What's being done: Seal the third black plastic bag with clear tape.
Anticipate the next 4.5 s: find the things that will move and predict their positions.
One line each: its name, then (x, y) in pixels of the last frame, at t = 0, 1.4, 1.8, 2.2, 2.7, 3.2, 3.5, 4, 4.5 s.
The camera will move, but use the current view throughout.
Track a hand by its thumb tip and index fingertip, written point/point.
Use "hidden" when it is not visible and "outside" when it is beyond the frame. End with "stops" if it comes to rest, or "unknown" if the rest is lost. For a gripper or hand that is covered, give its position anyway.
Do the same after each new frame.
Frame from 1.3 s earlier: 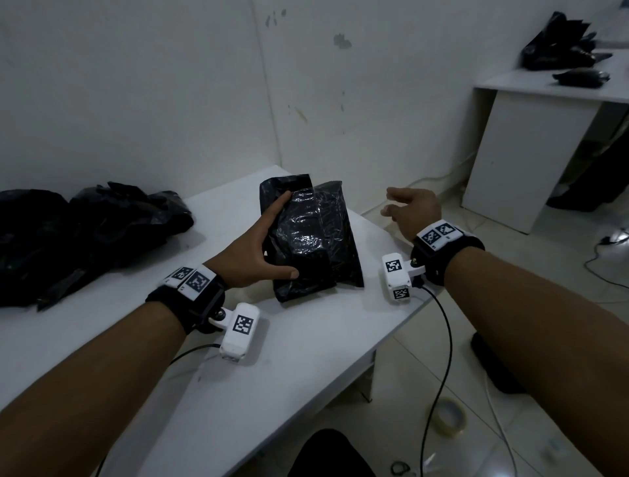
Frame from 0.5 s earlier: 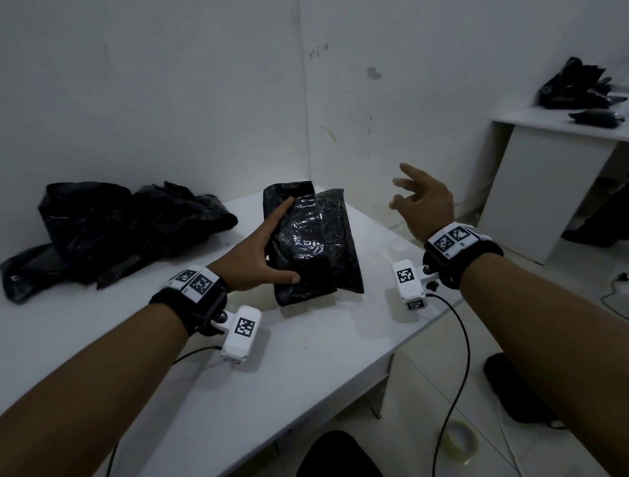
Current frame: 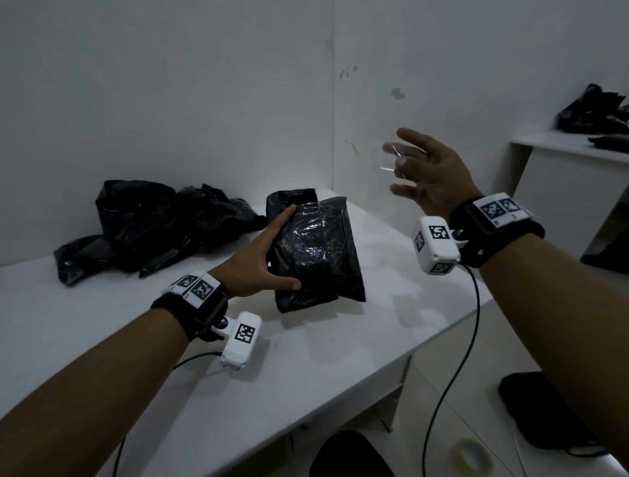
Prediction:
small folded black plastic bag: (314, 250) (219, 259) (212, 261) (213, 264) (204, 246) (193, 236) (187, 240) (171, 226) (172, 225)
strip of clear tape: (392, 160) (239, 239) (226, 247) (237, 248) (225, 232) (213, 218) (206, 223) (190, 210) (181, 206)
left hand: (297, 285)/(292, 210) (212, 297)/(192, 213) (207, 299)/(182, 212) (211, 299)/(183, 213) (202, 282)/(163, 196) (201, 272)/(149, 186) (194, 276)/(139, 191) (178, 263)/(104, 185) (175, 261)/(99, 188)
right hand: (396, 164)/(397, 136) (242, 234)/(221, 186) (230, 241)/(211, 196) (223, 234)/(208, 204) (227, 232)/(244, 203) (231, 242)/(238, 247) (230, 241)/(234, 244) (225, 256)/(231, 259) (221, 260)/(225, 264)

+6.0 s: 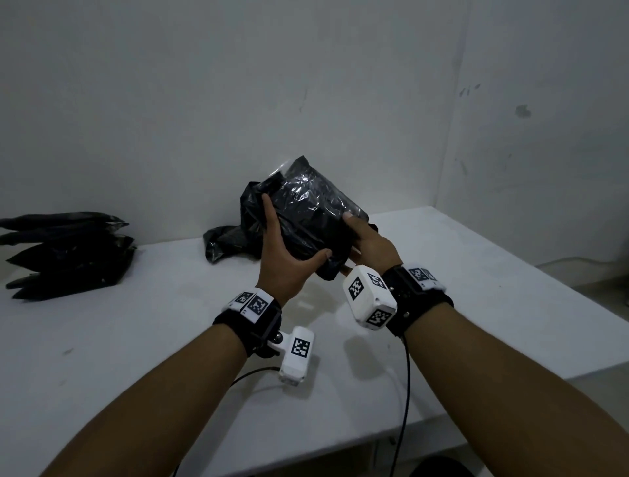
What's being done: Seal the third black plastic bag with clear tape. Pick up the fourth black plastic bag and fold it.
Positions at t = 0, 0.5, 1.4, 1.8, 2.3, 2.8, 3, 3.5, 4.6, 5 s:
small folded black plastic bag: (312, 215) (301, 243) (298, 257) (298, 259) (288, 259) (292, 263) (292, 268) (275, 274) (161, 256) (150, 258)
strip of clear tape: (316, 192) (297, 218) (289, 235) (294, 235) (286, 230) (288, 234) (289, 241) (273, 248) hidden hidden
left hand: (328, 250)/(264, 195) (248, 222)/(258, 223) (245, 247)/(246, 231) (258, 245)/(252, 249) (253, 227)/(289, 239) (243, 233)/(269, 238) (244, 233)/(269, 240) (253, 248)/(258, 249) (109, 323)/(72, 300) (113, 331)/(78, 301)
right hand: (343, 219)/(340, 227) (327, 223)/(330, 232) (328, 235)/(313, 235) (320, 236)/(313, 238) (313, 229)/(308, 230) (325, 222)/(312, 237) (329, 223)/(315, 243) (288, 235)/(292, 251) (158, 243)/(178, 249) (170, 245)/(171, 230)

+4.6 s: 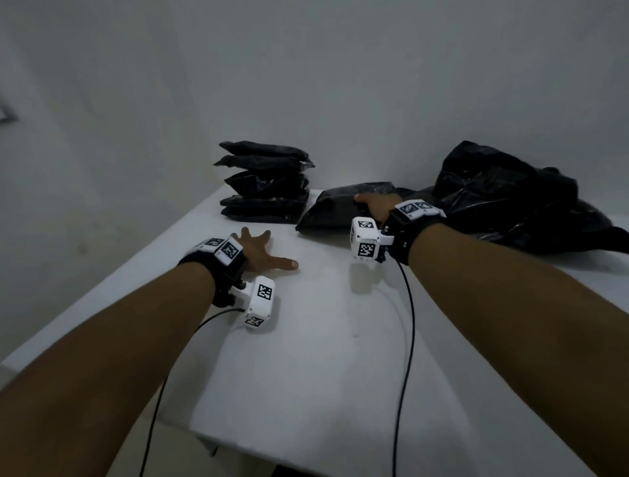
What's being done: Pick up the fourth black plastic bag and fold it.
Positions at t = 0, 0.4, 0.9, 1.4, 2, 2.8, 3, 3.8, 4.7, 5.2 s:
small folded black plastic bag: (344, 208) (326, 205) (352, 213) stops
large black plastic bag: (521, 208) (521, 208) (521, 208) (521, 208) (518, 205) (579, 197) (562, 198) (518, 206) (478, 169) (493, 176)
left hand: (296, 265)/(265, 231) (296, 272)/(267, 233) (302, 269)/(270, 232) (428, 287)/(394, 238) (428, 295)/(398, 243) (514, 226)/(500, 211) (504, 236)/(501, 214) (464, 239)/(459, 218) (446, 235)/(442, 222) (441, 156)/(410, 148)
right hand: (350, 196)/(360, 204) (352, 199)/(353, 182) (361, 209)/(373, 205) (501, 223)/(507, 227) (492, 219)/(493, 223) (621, 228)/(621, 230) (617, 225)/(604, 218) (585, 110)/(589, 121) outside/(611, 136) (544, 231)/(556, 218)

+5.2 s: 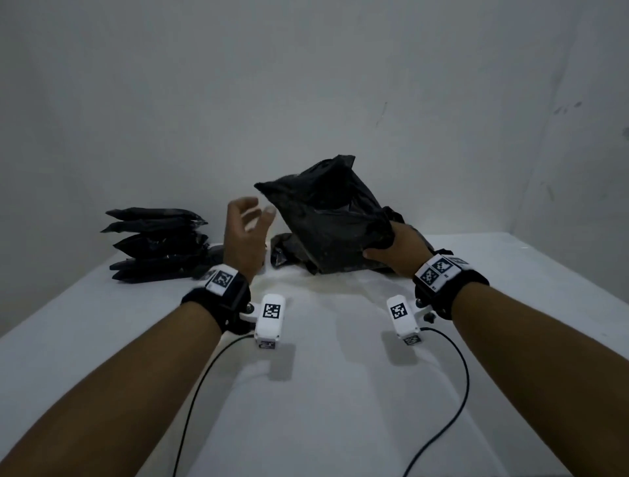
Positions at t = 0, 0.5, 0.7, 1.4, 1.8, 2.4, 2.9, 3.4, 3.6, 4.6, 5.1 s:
large black plastic bag: (329, 216) (329, 239) (328, 238) (337, 214) (339, 237) (335, 251) (337, 259) (335, 289) (333, 293) (340, 303) (342, 306)
left hand: (272, 207)/(258, 203) (316, 201)/(308, 215) (295, 185)/(294, 195) (309, 219)/(309, 225) (296, 222)/(308, 226) (293, 205)/(306, 211) (305, 262)/(310, 257) (293, 266)/(304, 260) (285, 273)/(297, 269) (295, 308)/(298, 296) (296, 304)/(294, 298)
right hand: (366, 251)/(373, 241) (363, 257)/(369, 251) (366, 262)/(376, 255) (358, 261)/(362, 251) (377, 214)/(370, 217) (375, 216)/(368, 220) (367, 253)/(361, 239) (376, 259)/(367, 252) (383, 254)/(369, 252) (380, 281)/(379, 268) (383, 294)/(384, 289)

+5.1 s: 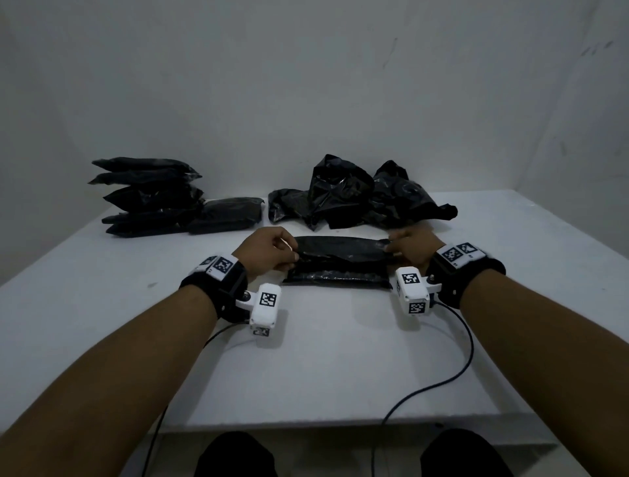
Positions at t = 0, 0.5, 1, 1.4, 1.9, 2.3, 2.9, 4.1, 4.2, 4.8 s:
large black plastic bag: (341, 261) (332, 250) (314, 201) (318, 192) (311, 174) (324, 172) (336, 182) (345, 198) (344, 197) (346, 213)
left hand: (295, 258)/(292, 252) (305, 230)/(314, 240) (306, 209)/(303, 200) (306, 209)/(302, 196) (306, 191)/(290, 180) (309, 199)/(298, 185) (294, 201)/(297, 184) (311, 203)/(315, 203) (309, 203)/(313, 204) (309, 191)/(323, 205)
right hand: (384, 249)/(384, 244) (371, 242)/(378, 241) (321, 218)/(327, 211) (323, 225)/(323, 216) (329, 197)/(331, 205) (323, 205)/(330, 208) (400, 162)/(396, 172) (371, 206)/(369, 198) (370, 203)/(368, 196) (385, 187)/(375, 195)

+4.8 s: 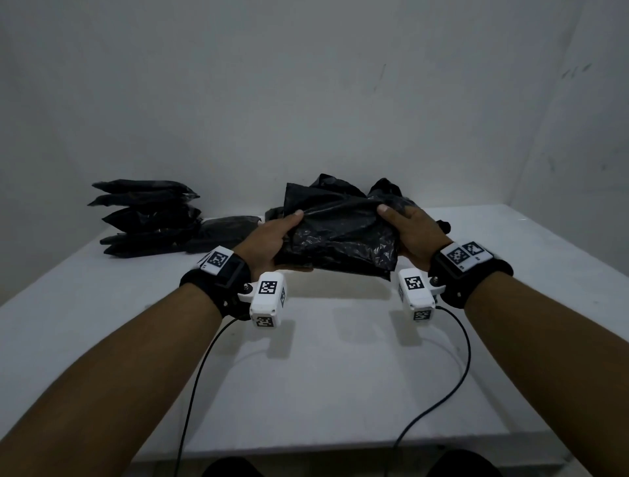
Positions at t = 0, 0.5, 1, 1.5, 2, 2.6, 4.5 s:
large black plastic bag: (340, 231) (338, 235) (332, 229) (347, 229) (345, 249) (342, 255) (540, 271)
left hand: (303, 211)/(317, 224) (289, 207)/(309, 220) (309, 242)/(308, 223) (293, 218)/(272, 199) (325, 246)/(327, 202) (323, 267)/(320, 208) (521, 285)/(538, 233)
right hand: (377, 205)/(368, 213) (364, 234)/(360, 233) (377, 219)/(371, 221) (373, 217)/(374, 225) (367, 230)/(365, 232) (361, 249)/(353, 235) outside

